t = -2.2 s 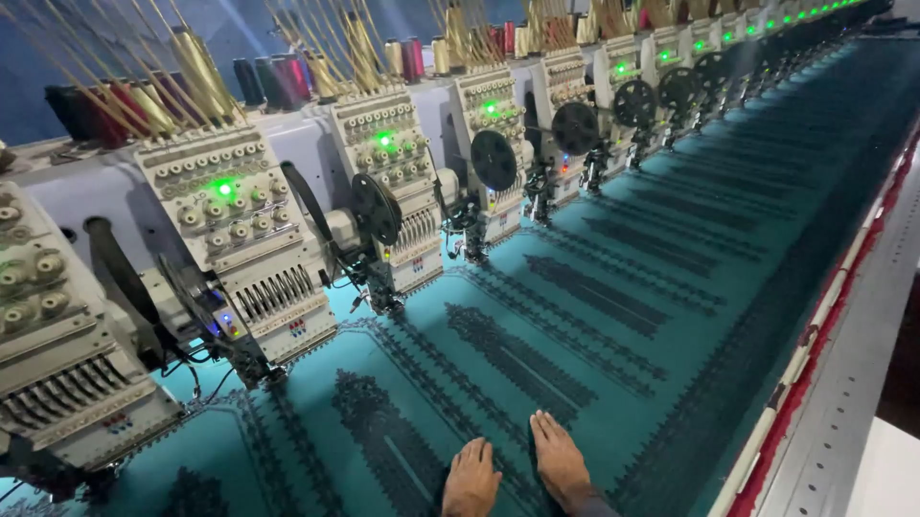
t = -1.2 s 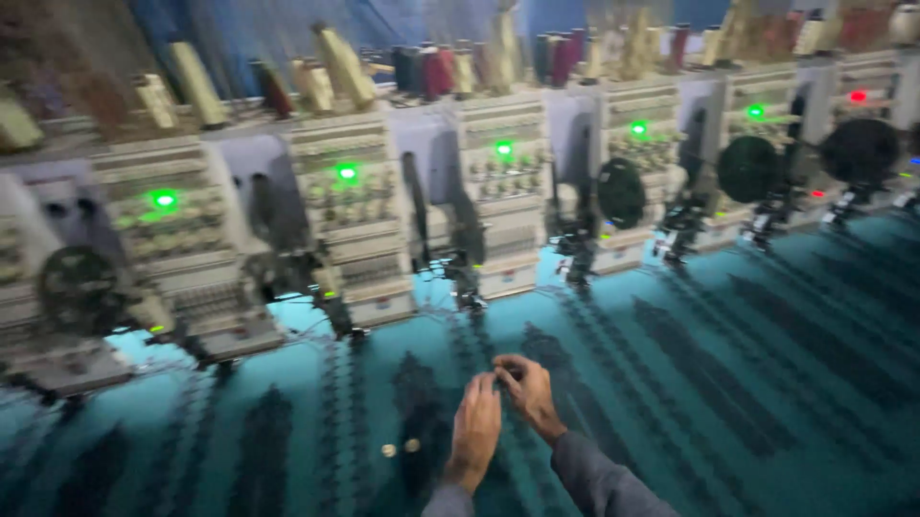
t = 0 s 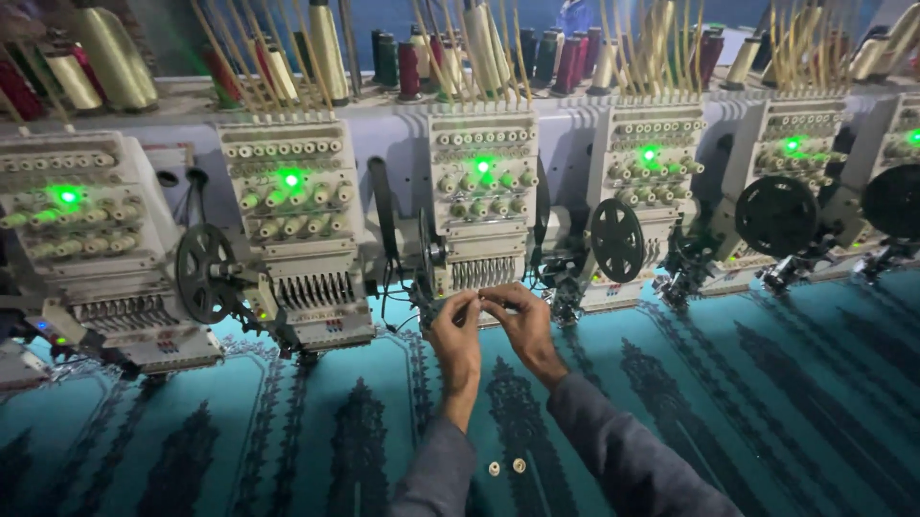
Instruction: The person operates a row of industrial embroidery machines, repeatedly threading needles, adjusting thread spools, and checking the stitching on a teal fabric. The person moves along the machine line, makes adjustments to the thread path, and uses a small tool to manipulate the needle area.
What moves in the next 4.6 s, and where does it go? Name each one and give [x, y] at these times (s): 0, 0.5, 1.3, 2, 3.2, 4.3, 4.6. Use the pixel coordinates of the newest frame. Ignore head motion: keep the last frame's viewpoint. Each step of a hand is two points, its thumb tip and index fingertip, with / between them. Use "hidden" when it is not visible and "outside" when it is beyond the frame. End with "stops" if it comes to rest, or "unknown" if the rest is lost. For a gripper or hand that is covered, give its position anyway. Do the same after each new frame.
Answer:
round cream tension cap with brownish center: [519, 465] [519, 465] [519, 465] [518, 462] [493, 295] [480, 227] [464, 207]
left hand: [476, 302]/[475, 294] [509, 323]/[506, 320] [515, 387]/[515, 383] [493, 401]/[493, 397] [488, 303]/[487, 290] [468, 289]/[470, 280] [474, 291]/[474, 283]
right hand: [478, 305]/[479, 290] [511, 336]/[511, 315] [522, 443]/[517, 435] [515, 465]/[516, 460] [487, 297]/[484, 289] [473, 231]/[477, 219] [466, 215]/[465, 204]

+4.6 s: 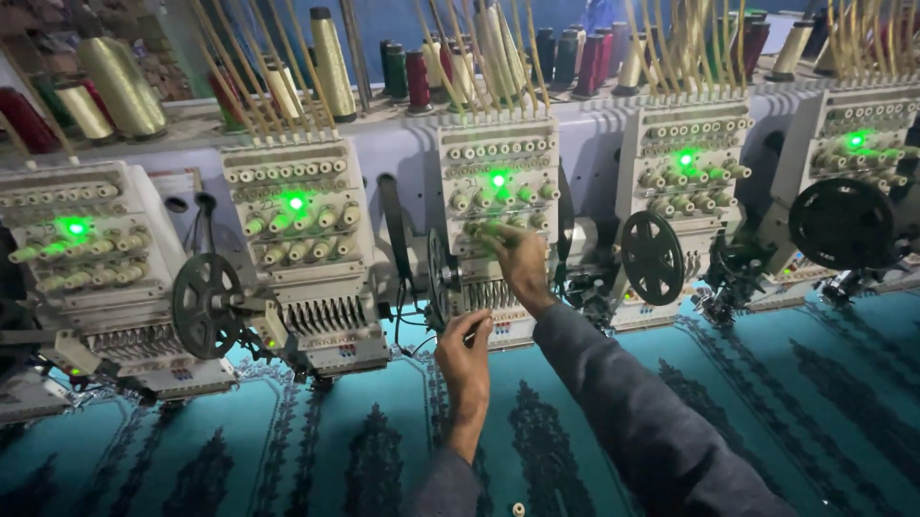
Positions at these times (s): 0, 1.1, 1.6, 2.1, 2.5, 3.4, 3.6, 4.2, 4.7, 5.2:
left hand: [488, 322]/[488, 313] [489, 337]/[492, 326] [489, 345]/[488, 333] [491, 346]/[489, 337] [488, 345]/[488, 334] [489, 316]/[484, 310] [479, 313]/[473, 308] [475, 317]/[476, 309] [481, 319]/[462, 316] [505, 393]/[502, 385]
right hand: [478, 238]/[477, 226] [483, 242]/[475, 236] [475, 237]/[479, 248] [478, 237]/[476, 238] [476, 236]/[473, 230] [487, 277]/[484, 270] [483, 314]/[473, 305] [478, 320]/[472, 309] [487, 293]/[483, 291] [477, 248]/[468, 234]

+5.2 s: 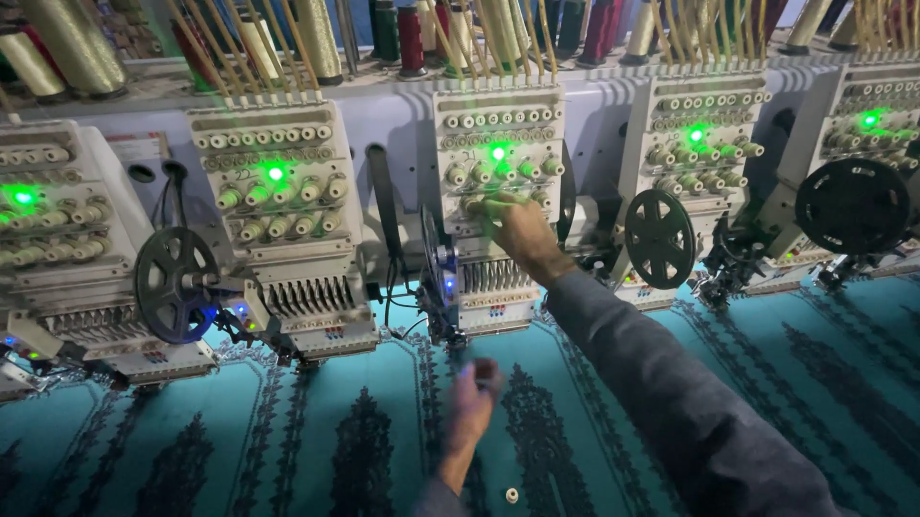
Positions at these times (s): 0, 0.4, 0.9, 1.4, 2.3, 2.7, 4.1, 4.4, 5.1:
cream plastic tension knob: [512, 495] [511, 494] [512, 420] [510, 369] [466, 393] [461, 389] [464, 398] [458, 403] [471, 409]
left hand: [500, 375]/[497, 367] [512, 494]/[512, 494] [516, 415]/[522, 418] [518, 372]/[512, 360] [474, 395]/[470, 387] [466, 392]/[464, 380] [468, 407]/[469, 400] [468, 408]/[469, 402] [475, 414]/[474, 404]
right hand: [475, 225]/[465, 210] [466, 223]/[463, 209] [474, 223]/[464, 209] [483, 209]/[477, 216] [498, 268]/[494, 258] [491, 321]/[489, 316] [475, 354]/[475, 345] [466, 349]/[479, 348] [495, 382]/[492, 376]

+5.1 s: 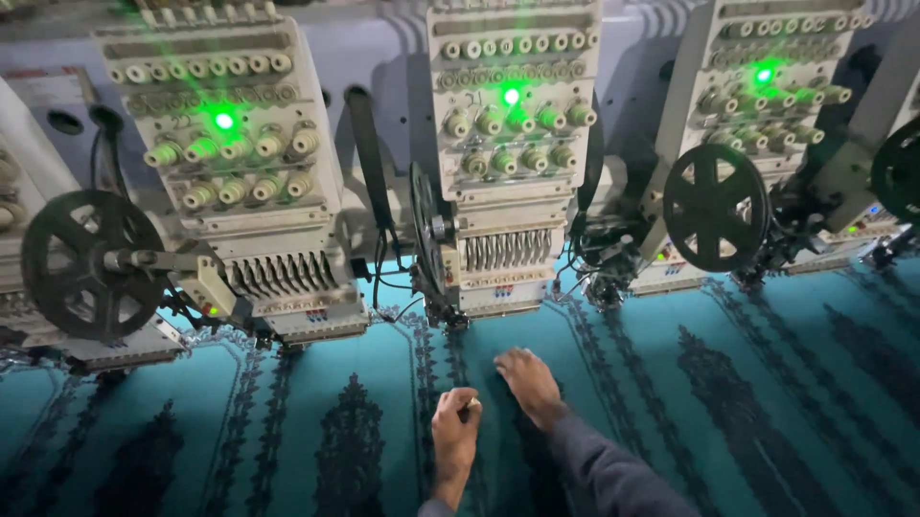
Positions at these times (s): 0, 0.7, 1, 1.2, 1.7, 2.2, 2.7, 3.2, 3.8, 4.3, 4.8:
cream plastic tension knob: [473, 404] [470, 413] [472, 415] [473, 406] [478, 366] hidden hidden hidden [489, 367] [493, 369] [492, 319]
left hand: [477, 404]/[476, 393] [475, 416]/[475, 404] [478, 416]/[479, 404] [478, 406]/[478, 396] [486, 373]/[483, 357] [485, 363]/[482, 351] [487, 368]/[487, 354] [487, 368]/[487, 357] [497, 371]/[494, 358] [497, 373]/[497, 362] [499, 330]/[495, 319]
right hand: [499, 367]/[495, 360] [513, 360]/[505, 380] [505, 382]/[511, 378] [499, 380]/[506, 378] [497, 289]/[498, 289] [487, 195]/[483, 172] [471, 182]/[471, 166] [469, 184]/[471, 165] [468, 185]/[468, 167] [471, 182]/[469, 160] [482, 183]/[484, 177]

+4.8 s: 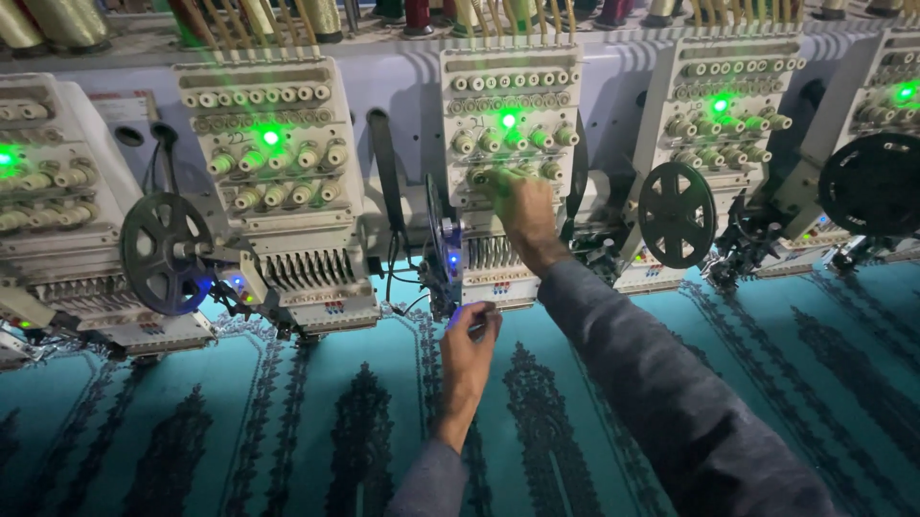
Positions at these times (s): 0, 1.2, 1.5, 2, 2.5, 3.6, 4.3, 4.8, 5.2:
cream plastic tension knob: [489, 307] [485, 180] [484, 177] [483, 176] [470, 179] stops
left hand: [495, 316]/[491, 308] [485, 297]/[481, 289] [481, 303]/[480, 296] [479, 311]/[476, 305] [472, 317]/[474, 312] [466, 325]/[467, 315] [469, 325]/[470, 316] [473, 318]/[476, 310] [479, 323]/[481, 314]
right hand: [482, 191]/[483, 186] [486, 193]/[479, 172] [485, 189]/[484, 178] [495, 192]/[478, 171] [481, 176]/[492, 189] [483, 203]/[488, 177] [475, 209]/[485, 187] [461, 212]/[477, 200] [470, 233]/[478, 215]

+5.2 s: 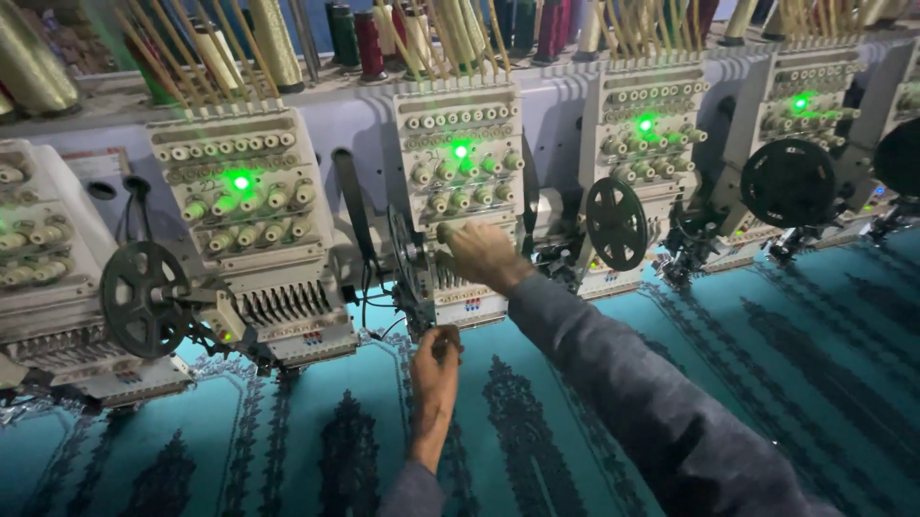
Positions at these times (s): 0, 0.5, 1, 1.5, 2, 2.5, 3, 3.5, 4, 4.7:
left hand: [453, 342]/[454, 333] [487, 349]/[478, 315] [651, 459]/[664, 429] outside unknown
right hand: [439, 257]/[444, 240] [498, 324]/[496, 314] [690, 433]/[691, 425] outside unknown

